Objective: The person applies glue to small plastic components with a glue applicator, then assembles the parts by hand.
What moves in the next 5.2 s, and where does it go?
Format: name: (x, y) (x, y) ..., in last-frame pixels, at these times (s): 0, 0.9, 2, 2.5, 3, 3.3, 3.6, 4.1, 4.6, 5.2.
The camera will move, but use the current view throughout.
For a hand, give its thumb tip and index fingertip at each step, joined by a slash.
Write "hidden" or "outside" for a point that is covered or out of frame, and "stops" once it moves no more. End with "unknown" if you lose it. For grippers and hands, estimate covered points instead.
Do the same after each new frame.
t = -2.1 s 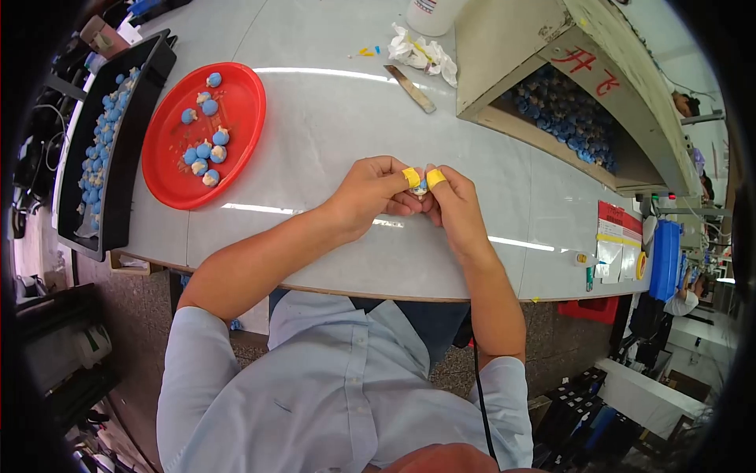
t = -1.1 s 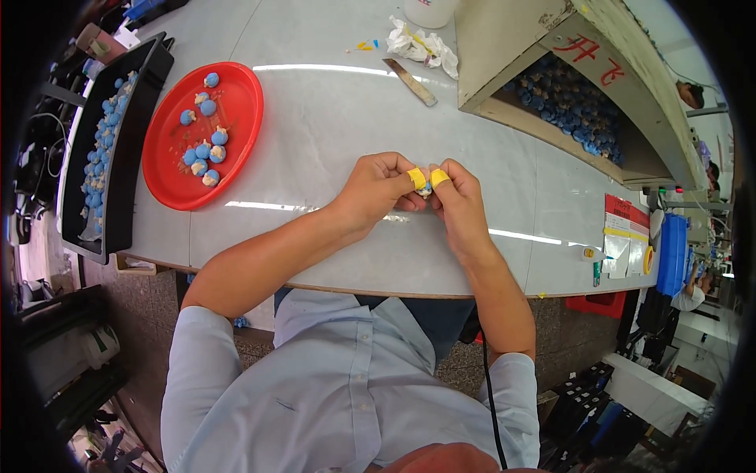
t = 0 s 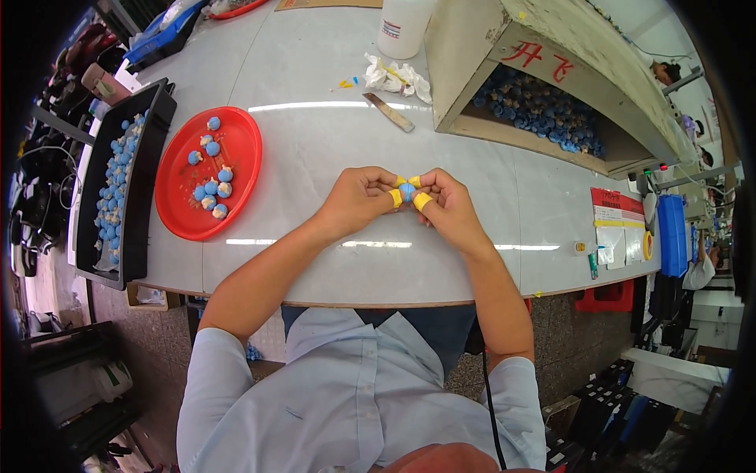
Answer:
left hand: (399, 192)/(404, 187) (399, 200)/(399, 190) (396, 200)/(398, 194) (394, 177)/(398, 175) (399, 192)/(399, 186) stops

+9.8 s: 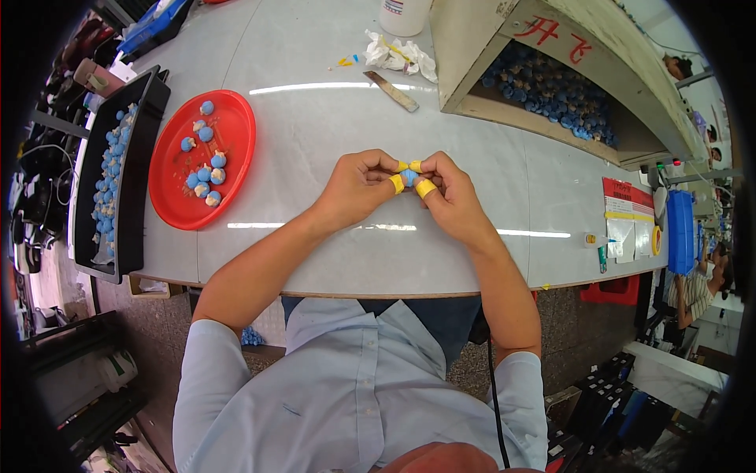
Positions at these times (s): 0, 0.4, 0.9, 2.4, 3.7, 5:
blue-haired doll head: (409, 177) (410, 179) (409, 176) (409, 180) (409, 172) (396, 147)
right hand: (420, 179)/(420, 174) (420, 181)/(420, 175) (420, 180)/(419, 172) (420, 181)/(421, 177) (420, 179)/(417, 168) (456, 153)/(458, 158)

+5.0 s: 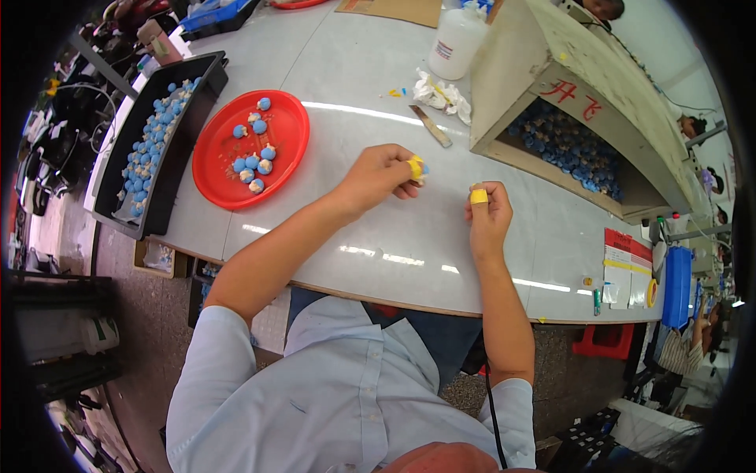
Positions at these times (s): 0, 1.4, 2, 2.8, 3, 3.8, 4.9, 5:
blue-haired doll head: (422, 173) (232, 147) stops
blue-haired doll head: hidden (468, 195) (423, 212) (429, 233) (429, 237) (429, 232) stops
small glue bottle with blue nozzle: hidden hidden hidden (470, 258) (468, 261) (456, 265) stops
left hand: (414, 165)/(415, 166) (422, 198)/(422, 189) (423, 209)/(430, 203) (430, 235)/(434, 226) (427, 240)/(433, 229) (428, 233)/(432, 226) stops
right hand: (474, 185)/(474, 189) (468, 204)/(486, 180) (580, 277)/(602, 290) (458, 256)/(470, 242) (457, 258)/(469, 246) (445, 259)/(460, 250) stops

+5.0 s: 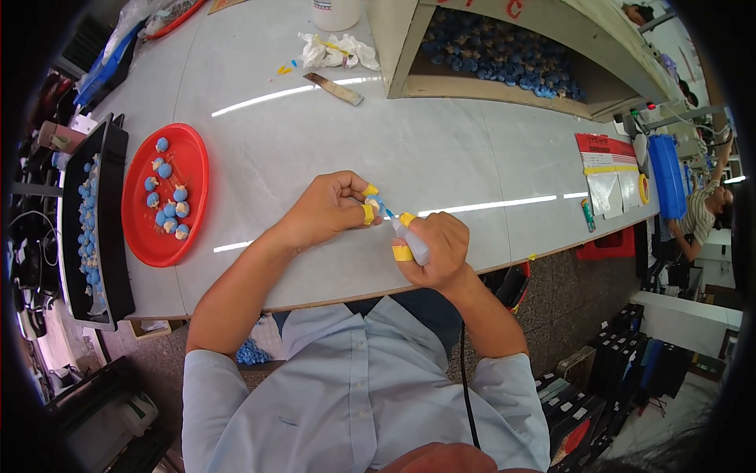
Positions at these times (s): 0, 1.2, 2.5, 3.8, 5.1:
blue-haired doll head: (373, 207) (373, 199) (365, 193) (358, 163) (355, 159)
small glue bottle with blue nozzle: (412, 241) (501, 200) hidden hidden hidden
blue plastic hair piece: hidden hidden hidden (408, 150) (370, 157)
left hand: (373, 209)/(376, 196) (369, 196)/(373, 187) (364, 195)/(365, 180) (356, 166)/(354, 155) (349, 159)/(348, 150)
right hand: (398, 235)/(412, 223) (495, 204)/(507, 186) (446, 93)/(455, 75) (415, 138)/(419, 143) (372, 160)/(372, 145)

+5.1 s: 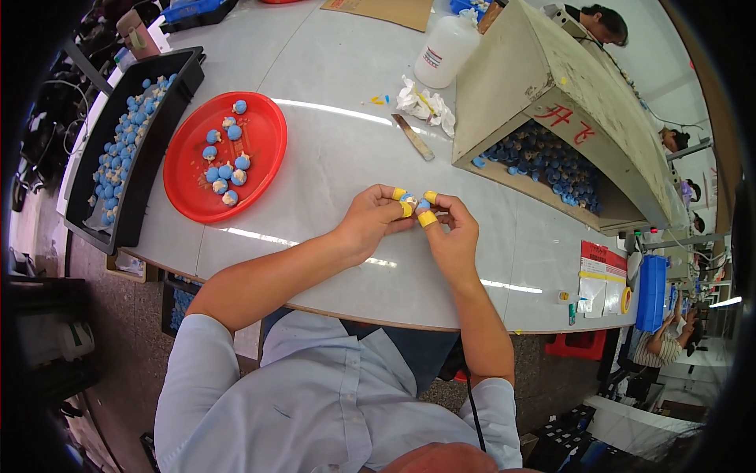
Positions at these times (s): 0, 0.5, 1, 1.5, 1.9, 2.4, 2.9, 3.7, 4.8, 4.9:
blue-haired doll head: (409, 202) (418, 205) (420, 208) (423, 211) (423, 213) (421, 213) (413, 221) (412, 227) (416, 204) (417, 208)
blue plastic hair piece: (423, 206) (428, 203) (426, 206) (426, 209) (426, 212) (423, 211) (415, 218) (414, 224) (417, 202) (418, 207)
left hand: (406, 201)/(405, 193) (409, 201)/(414, 197) (414, 203)/(416, 199) (418, 208)/(420, 204) (417, 210)/(420, 206) (416, 198)/(420, 208) (413, 204)/(411, 214) (414, 210)/(410, 219) (409, 199)/(411, 193) (411, 205)/(412, 199)
right hand: (424, 209)/(428, 197) (430, 207)/(431, 193) (433, 212)/(434, 198) (434, 215)/(433, 201) (432, 216)/(434, 202) (428, 209)/(427, 212) (422, 205)/(420, 221) (420, 210)/(425, 228) (429, 209)/(424, 200) (429, 210)/(425, 202)

